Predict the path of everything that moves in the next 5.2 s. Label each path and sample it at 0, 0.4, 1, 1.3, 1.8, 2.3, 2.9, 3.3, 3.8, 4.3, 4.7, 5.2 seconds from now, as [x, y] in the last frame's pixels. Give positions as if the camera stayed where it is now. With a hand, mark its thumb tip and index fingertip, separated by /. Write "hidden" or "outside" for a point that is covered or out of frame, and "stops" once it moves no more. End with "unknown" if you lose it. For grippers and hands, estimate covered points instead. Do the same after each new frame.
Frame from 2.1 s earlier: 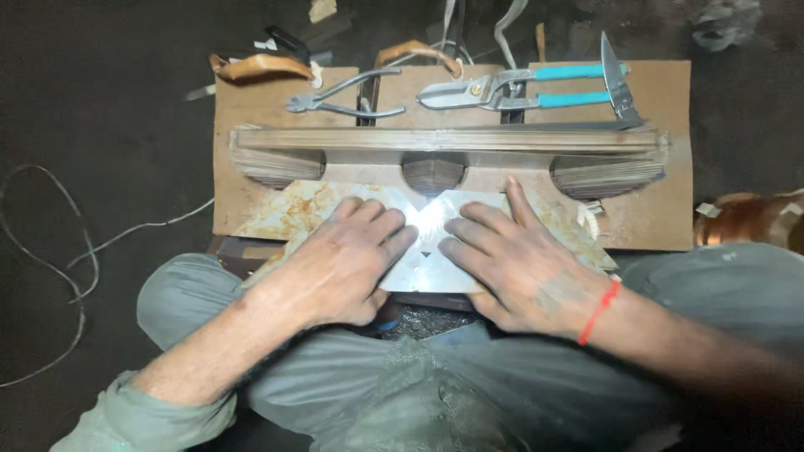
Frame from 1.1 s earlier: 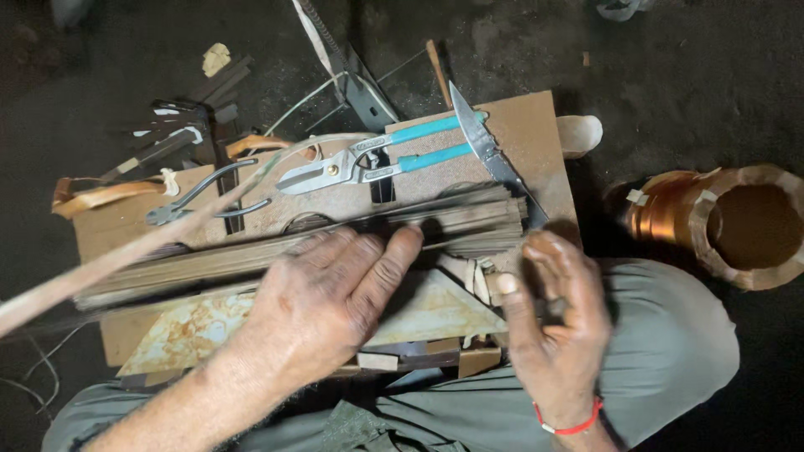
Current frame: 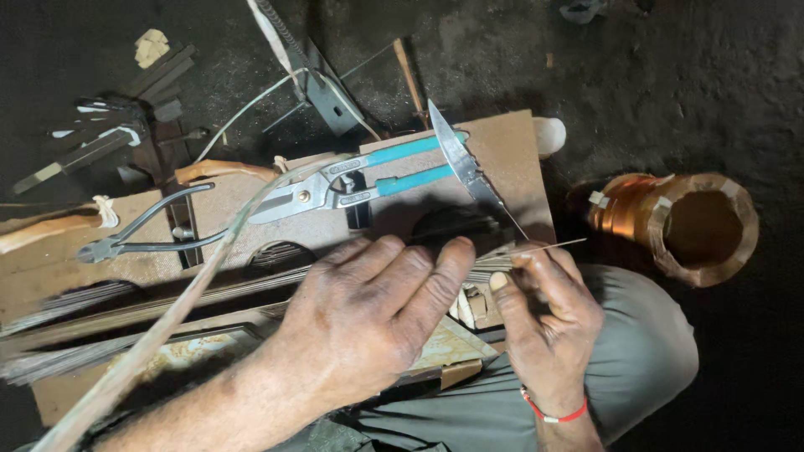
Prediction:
notched steel lamination sheet: [270, 315] [309, 303] [294, 303] [293, 300] [273, 308] [296, 294] [326, 304] [322, 303] [317, 293] [294, 285] [260, 287] hidden
left hand: [422, 314]/[460, 238] [466, 311]/[508, 244] [472, 293]/[501, 232] [457, 281]/[483, 233] [172, 328]/[149, 306] [178, 324]/[167, 307] [173, 334]/[173, 312] [172, 339]/[175, 322] [175, 319]/[167, 303] [181, 320]/[175, 320] [179, 325]/[169, 315] [200, 335]/[187, 318]
right hand: [499, 279]/[512, 251] [504, 273]/[517, 243] [500, 296]/[514, 257] [520, 265]/[524, 264] [452, 302]/[442, 288] [499, 272]/[490, 261] [524, 265]/[520, 266] [521, 269]/[516, 266] [515, 280]/[513, 266] [474, 293]/[450, 261] [426, 280]/[417, 266] [370, 323]/[356, 302]

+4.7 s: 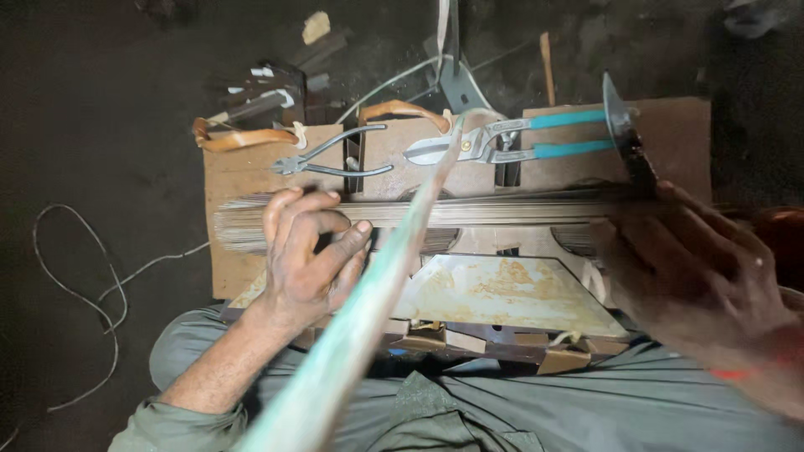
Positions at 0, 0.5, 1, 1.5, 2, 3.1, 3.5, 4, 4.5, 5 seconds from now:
notched steel lamination sheet: [412, 295] [412, 295] [412, 295] [399, 313] [348, 312] [313, 245] [313, 250] [329, 246] [332, 245] [343, 242]
left hand: [362, 243]/[365, 230] [379, 255]/[375, 237] [379, 341]/[381, 296] [394, 334]/[397, 291] [281, 327]/[293, 327] [266, 277]/[196, 246] [255, 278]/[198, 243] [264, 274]/[223, 245] [273, 277]/[228, 241] [257, 267]/[227, 219]
right hand: [606, 247]/[604, 231] [546, 274]/[539, 251] [456, 331]/[426, 271] [446, 343]/[416, 287] [477, 334]/[442, 306] [326, 261]/[286, 229] [333, 271]/[286, 230] [333, 267]/[286, 228] [317, 267]/[278, 230] [307, 256]/[270, 221]

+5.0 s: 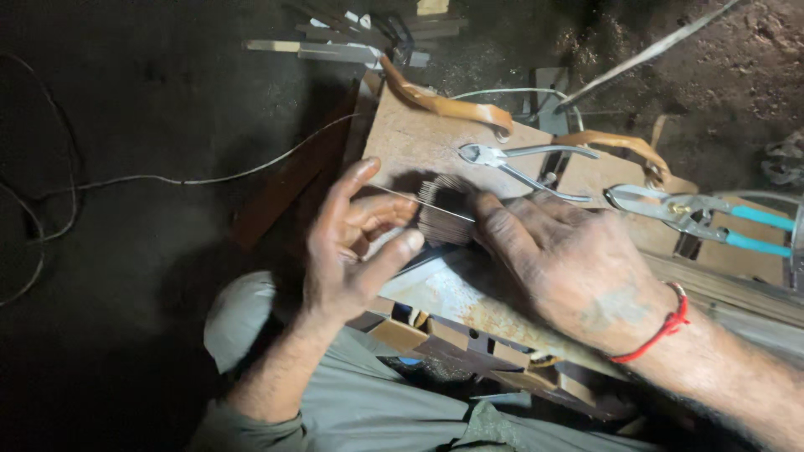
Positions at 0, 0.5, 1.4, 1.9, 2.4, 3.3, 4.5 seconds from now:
notched steel lamination sheet: [590, 257] [570, 233] [579, 257] [578, 260] [578, 248] [571, 256] hidden
notched steel lamination sheet: [572, 345] [572, 345] [572, 345] [572, 345] [572, 345] [572, 345] [536, 341]
left hand: [409, 236]/[373, 162] [351, 165]/[373, 174] [390, 192]/[367, 185] [382, 198]/[357, 189] [393, 193]/[367, 186] [440, 212]/[427, 145] [494, 348]/[526, 299]
right hand: [514, 252]/[493, 199] [658, 280]/[679, 273] [664, 299]/[693, 288] [668, 298]/[687, 297] [655, 282]/[685, 271] [689, 323]/[688, 300] [566, 378]/[566, 321]

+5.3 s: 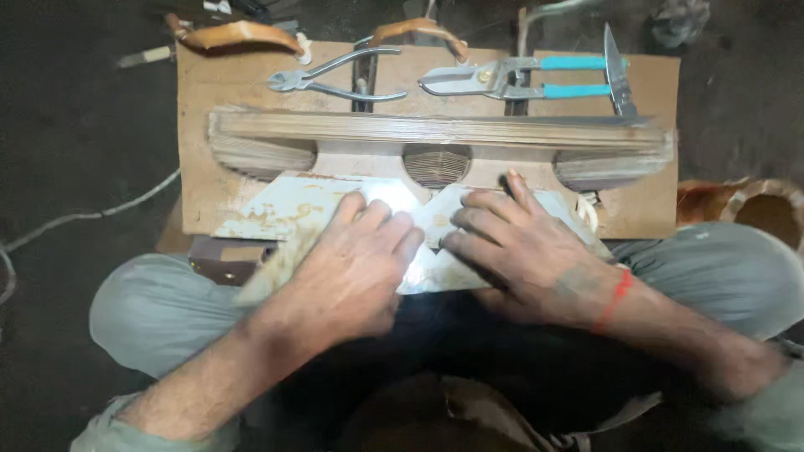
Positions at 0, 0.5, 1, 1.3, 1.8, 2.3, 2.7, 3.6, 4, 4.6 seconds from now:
notched steel lamination sheet: [431, 271] [493, 243] [525, 144] [477, 132] [481, 136] [504, 148] [518, 144] [476, 141] [467, 152] [466, 168]
left hand: [390, 292]/[408, 248] [401, 261]/[449, 222] [547, 185]/[607, 133] [568, 164]/[628, 101] [591, 169]/[640, 110] [627, 176]/[688, 118] [637, 180]/[695, 123] [559, 153]/[613, 105] [406, 142]/[422, 96] [407, 142]/[420, 107]
right hand: [489, 290]/[450, 241] [661, 252]/[651, 238] [656, 205]/[684, 173] [624, 199]/[654, 171] [647, 194]/[661, 173] [651, 206]/[661, 170] [651, 205]/[661, 166] [707, 153]/[709, 147] [647, 200]/[647, 179] [611, 213]/[588, 207]

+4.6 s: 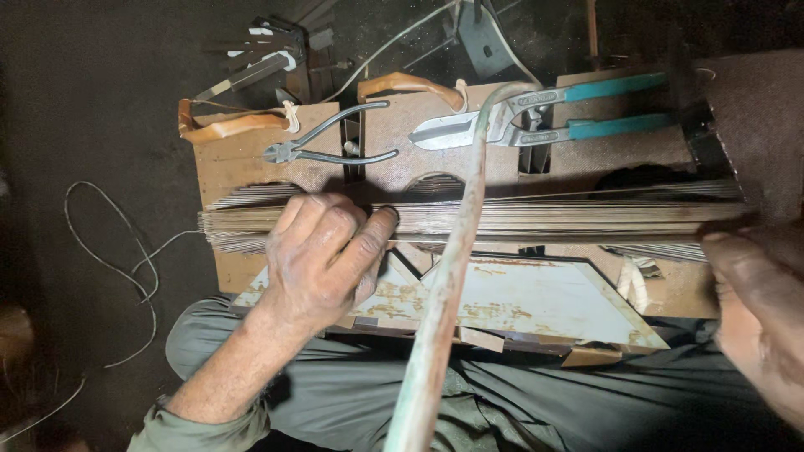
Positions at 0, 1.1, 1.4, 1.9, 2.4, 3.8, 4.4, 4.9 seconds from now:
notched steel lamination sheet: [477, 239] [454, 223] hidden hidden hidden hidden hidden hidden
notched steel lamination sheet: [417, 303] [417, 303] [417, 303] [417, 303] [422, 318] [363, 314] [295, 254] [292, 265]
left hand: [388, 241]/[390, 212] [370, 238]/[350, 234] [377, 253]/[352, 245] [401, 341]/[409, 297] [407, 317]/[404, 293] [259, 303]/[258, 284] [267, 267]/[207, 241] [259, 267]/[213, 240]
right hand: [698, 276]/[671, 253] [589, 254]/[579, 230] [594, 251]/[584, 235] [482, 341]/[449, 275] [484, 338]/[440, 283] [423, 308]/[366, 266] [340, 264]/[293, 229] [328, 274]/[274, 238]

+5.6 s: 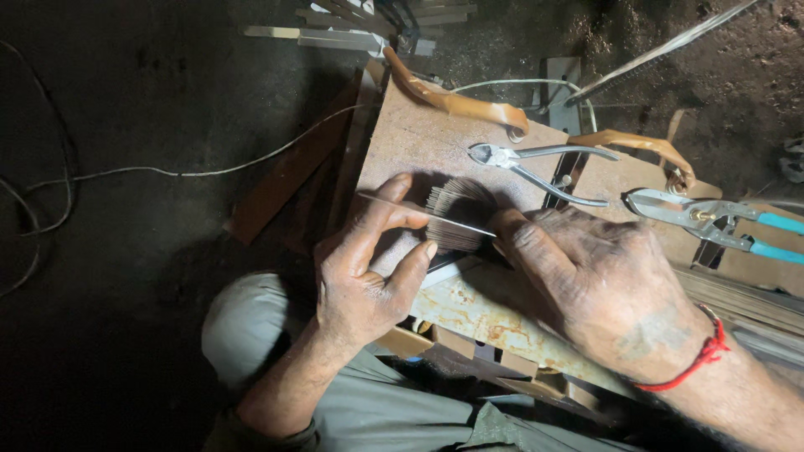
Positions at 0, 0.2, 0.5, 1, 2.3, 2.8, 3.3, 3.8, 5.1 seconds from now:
notched steel lamination sheet: [603, 270] [591, 260] [601, 248] [597, 269] [604, 257] [598, 261] hidden hidden hidden
notched steel lamination sheet: [572, 352] [572, 352] [572, 352] [572, 352] [572, 352] [572, 352] [572, 352] [572, 352] [628, 370]
left hand: [424, 247]/[399, 180] [423, 238]/[389, 167] [389, 180]/[403, 164] [383, 195]/[374, 172] [436, 198]/[389, 129] [452, 210]/[401, 129] [469, 232]/[470, 223] [520, 340]/[570, 305] [534, 344]/[541, 322]
right hand: [522, 273]/[508, 219] [521, 250]/[508, 197] [626, 276]/[646, 249] [694, 312]/[725, 313] [696, 326]/[699, 301] [694, 321]/[692, 310] [698, 317]/[702, 312] [568, 390]/[580, 328] [744, 428]/[740, 421]

